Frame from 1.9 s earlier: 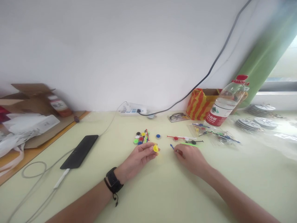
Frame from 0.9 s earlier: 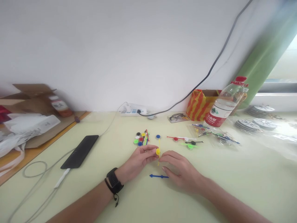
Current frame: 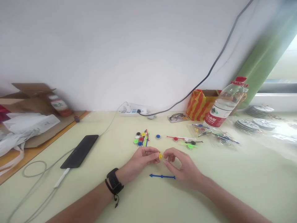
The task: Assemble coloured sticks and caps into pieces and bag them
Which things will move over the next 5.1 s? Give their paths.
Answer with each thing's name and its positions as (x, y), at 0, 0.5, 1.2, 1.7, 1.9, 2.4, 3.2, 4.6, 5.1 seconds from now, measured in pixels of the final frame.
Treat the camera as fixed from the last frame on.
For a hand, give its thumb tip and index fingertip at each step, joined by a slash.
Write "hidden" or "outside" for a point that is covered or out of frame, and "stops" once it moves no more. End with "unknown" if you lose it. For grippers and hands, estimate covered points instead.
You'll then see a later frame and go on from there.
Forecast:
yellow arrow spinner with cap: (161, 156) (160, 155) (160, 154) (160, 154) (160, 154) (161, 155) (159, 152) (159, 150) (162, 154)
left hand: (160, 155)/(161, 154) (160, 154)/(160, 153) (160, 154)/(160, 152) (160, 155)/(160, 152) (160, 155)/(160, 152) (160, 156)/(161, 153) (159, 152)/(159, 149) (159, 153)/(157, 147) (160, 158)/(163, 157)
right hand: (167, 163)/(165, 160) (168, 159)/(166, 143) (165, 159)/(164, 160) (166, 160)/(164, 156) (168, 157)/(179, 170) (165, 161)/(163, 150) (169, 153)/(174, 161) (172, 149)/(177, 157) (176, 147)/(181, 156)

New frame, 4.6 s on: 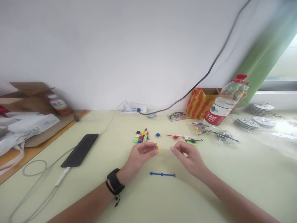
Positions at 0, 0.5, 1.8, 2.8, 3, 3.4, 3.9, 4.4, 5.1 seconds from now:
yellow arrow spinner with cap: (159, 149) (162, 152) (173, 149) (183, 142) stops
blue arrow stick: (162, 174) (162, 174) (162, 174) (159, 153) (158, 151) (155, 137) (152, 142) (154, 143) (161, 147)
blue round cap: (158, 135) (158, 135) (158, 135) (158, 135) (158, 135) (158, 135) (158, 135) (160, 141) (161, 147)
left hand: (159, 151)/(157, 146) (159, 157)/(163, 156) (159, 159)/(163, 157) (158, 155)/(157, 156) (157, 153)/(156, 155) (156, 153)/(156, 143) (157, 155)/(156, 144) (153, 152)/(154, 148) (156, 153)/(162, 150)
right hand: (172, 148)/(177, 156) (176, 146)/(181, 154) (175, 145)/(176, 146) (170, 157)/(166, 157) (171, 156)/(167, 158) (170, 157)/(167, 158) (170, 159)/(167, 162) (173, 154)/(173, 155) (169, 150)/(166, 150)

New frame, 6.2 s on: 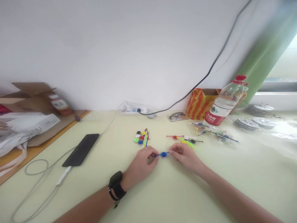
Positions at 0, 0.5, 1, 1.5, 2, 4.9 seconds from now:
left hand: (157, 157)/(160, 157) (159, 163)/(167, 155) (159, 160)/(162, 147) (155, 151)/(157, 143) (156, 153)/(158, 145) (179, 156)/(181, 151)
right hand: (169, 152)/(170, 155) (169, 152)/(170, 154) (170, 152)/(169, 150) (175, 146)/(181, 167) (170, 154)/(165, 152) (179, 112)/(180, 111)

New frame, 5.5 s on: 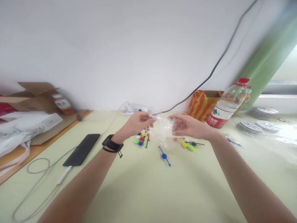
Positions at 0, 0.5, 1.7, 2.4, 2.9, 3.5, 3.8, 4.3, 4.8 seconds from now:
small clear plastic bag: (162, 128) (161, 122) (161, 118) (161, 117) (159, 115) (165, 122) (166, 118) (165, 117) (155, 116)
left hand: (158, 120)/(156, 123) (149, 111)/(148, 113) (150, 113)/(159, 113) (148, 111)/(156, 110) (146, 110)/(151, 109) (155, 117)/(160, 117) (157, 120)/(158, 122) (154, 124)/(152, 127) (154, 121)/(155, 119)
right hand: (173, 134)/(167, 120) (174, 119)/(178, 118) (171, 119)/(170, 117) (168, 119)/(169, 120) (170, 117)/(173, 122) (177, 117)/(160, 121) (184, 115)/(164, 109) (187, 111)/(164, 108) (185, 112)/(161, 114)

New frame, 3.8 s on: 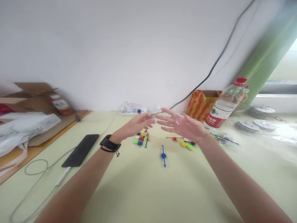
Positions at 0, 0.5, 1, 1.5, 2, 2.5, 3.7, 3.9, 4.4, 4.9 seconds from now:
blue arrow stick: (164, 155) (164, 155) (164, 155) (164, 155) (164, 155) (164, 155) (164, 150) (170, 134) (171, 116) (166, 118)
blue round cap: (164, 155) (164, 155) (164, 155) (164, 155) (164, 155) (164, 155) (164, 150) (170, 134) (171, 116) (166, 118)
small clear plastic bag: (165, 118) (164, 117) (154, 116) (152, 119) (155, 120) hidden (153, 125) (155, 124) (159, 130) (160, 129)
left hand: (156, 120)/(157, 121) (153, 123)/(151, 127) (153, 121)/(154, 119) (152, 117)/(152, 120) (157, 119)/(158, 108) (168, 144)/(175, 123) (151, 135)/(153, 122) (151, 133)/(154, 123) (156, 138)/(161, 128) (157, 137)/(162, 128)
right hand: (183, 115)/(163, 109) (185, 111)/(163, 108) (183, 112)/(160, 114) (179, 124)/(156, 122) (176, 117)/(157, 119) (166, 113)/(156, 122) (166, 144)/(165, 144) (173, 130)/(173, 130) (179, 111)/(180, 109) (177, 116)/(175, 112)

